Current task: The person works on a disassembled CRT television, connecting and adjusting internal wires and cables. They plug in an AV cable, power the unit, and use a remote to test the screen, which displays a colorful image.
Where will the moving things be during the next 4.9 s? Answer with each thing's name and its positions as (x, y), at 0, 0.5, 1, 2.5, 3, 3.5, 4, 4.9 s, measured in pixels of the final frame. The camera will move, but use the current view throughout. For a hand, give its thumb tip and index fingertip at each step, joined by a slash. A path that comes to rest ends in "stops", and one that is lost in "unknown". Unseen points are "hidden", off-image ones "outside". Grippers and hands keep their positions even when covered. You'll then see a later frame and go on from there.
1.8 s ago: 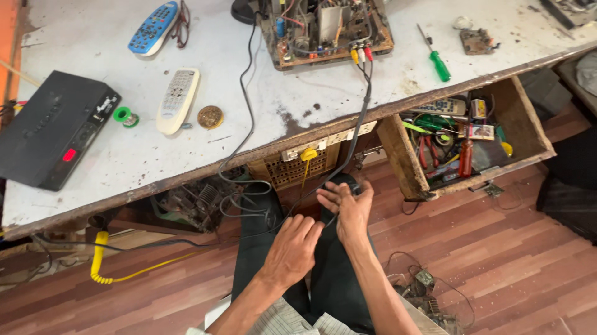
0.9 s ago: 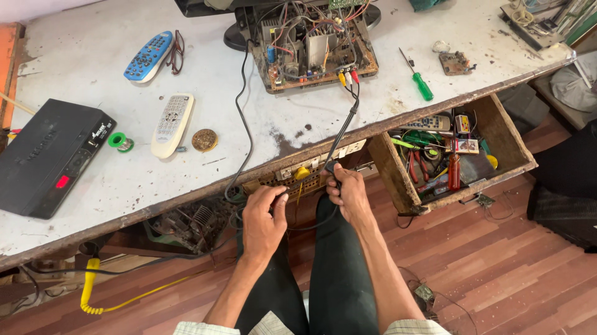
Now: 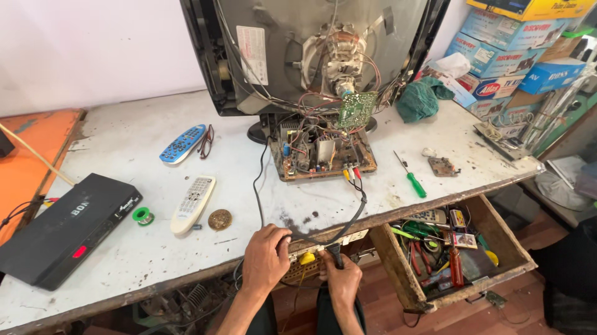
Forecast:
white remote control: (193, 205) (193, 205) (193, 205) (197, 186) (186, 182) stops
left hand: (287, 241)/(287, 234) (274, 243)/(271, 238) (200, 196)/(193, 211) (227, 209)/(214, 187) (203, 192)/(192, 184) (197, 193)/(190, 186) (196, 192)/(190, 186) (193, 191)/(187, 199)
right hand: (322, 252)/(324, 258) (399, 234)/(390, 248) (400, 169)/(390, 188) (388, 172)/(386, 193) stops

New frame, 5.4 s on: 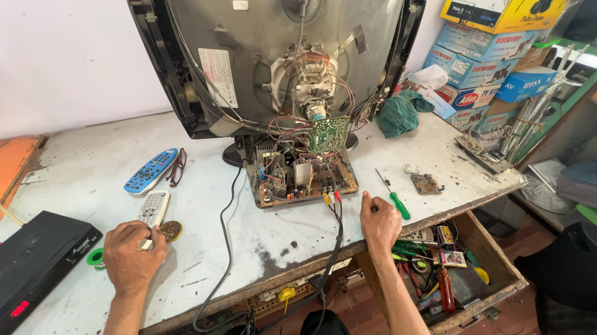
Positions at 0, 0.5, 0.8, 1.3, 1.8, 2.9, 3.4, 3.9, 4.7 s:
left hand: (155, 230)/(153, 236) (156, 229)/(152, 235) (156, 228)/(152, 235) (155, 228)/(152, 235) (155, 229)/(152, 236) (186, 223)/(182, 235) (234, 211)/(225, 226) (224, 211)/(218, 233) (221, 216)/(210, 243)
right hand: (366, 193)/(369, 218) (366, 193)/(369, 218) (366, 193)/(369, 219) (366, 194)/(369, 218) (366, 194)/(369, 219) (363, 194)/(367, 207) (356, 173)/(362, 189) (362, 181)/(369, 201) (356, 191)/(364, 205)

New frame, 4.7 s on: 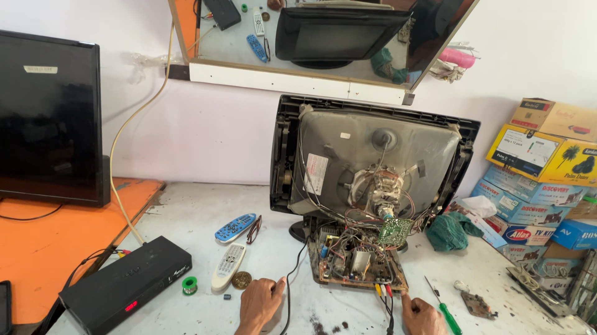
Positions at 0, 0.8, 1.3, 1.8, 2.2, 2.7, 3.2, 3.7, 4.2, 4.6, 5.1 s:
white remote control: (229, 266) (229, 266) (229, 266) (229, 266) (229, 266) (229, 266) (229, 266) (229, 266) (229, 266) (228, 253) (218, 256)
left hand: (285, 279)/(268, 301) (290, 286)/(271, 301) (290, 286)/(269, 301) (290, 285)/(269, 301) (290, 287)/(271, 305) (290, 287)/(271, 307) (290, 288)/(271, 305) (289, 288)/(269, 308) (272, 289)/(270, 278) (240, 274)/(246, 267) (254, 294)/(268, 276)

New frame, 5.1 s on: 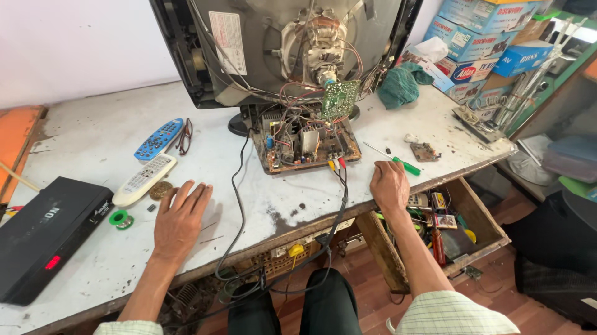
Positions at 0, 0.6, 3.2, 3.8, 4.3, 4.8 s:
green-handled screwdriver: (396, 160) (396, 160) (411, 142) (412, 148) stops
left hand: (199, 206)/(209, 186) (242, 232)/(243, 211) (217, 212)/(217, 204) (209, 218)/(208, 209) (210, 217)/(209, 210) (218, 227)/(210, 213)
right hand: (378, 168)/(377, 164) (329, 236)/(319, 232) (399, 153)/(398, 156) (396, 169)/(387, 158) (391, 167)/(396, 157) (387, 199)/(392, 187)

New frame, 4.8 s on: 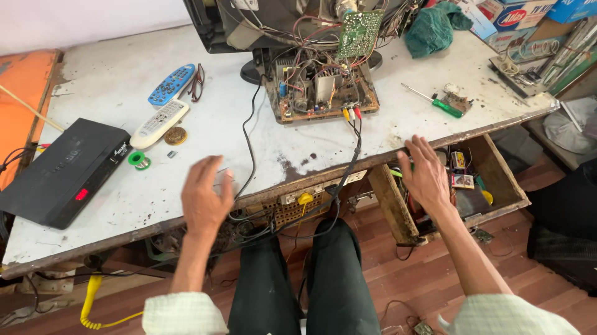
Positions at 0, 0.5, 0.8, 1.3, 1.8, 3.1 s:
left hand: (230, 171)/(222, 158) (288, 206)/(280, 175) (287, 204)/(276, 176) (291, 202)/(275, 172) (280, 216)/(270, 185) (394, 223)/(400, 201)
right hand: (402, 153)/(409, 141) (486, 331)/(483, 322) outside/(459, 332) (378, 224)/(376, 214) (397, 172)/(396, 163) outside

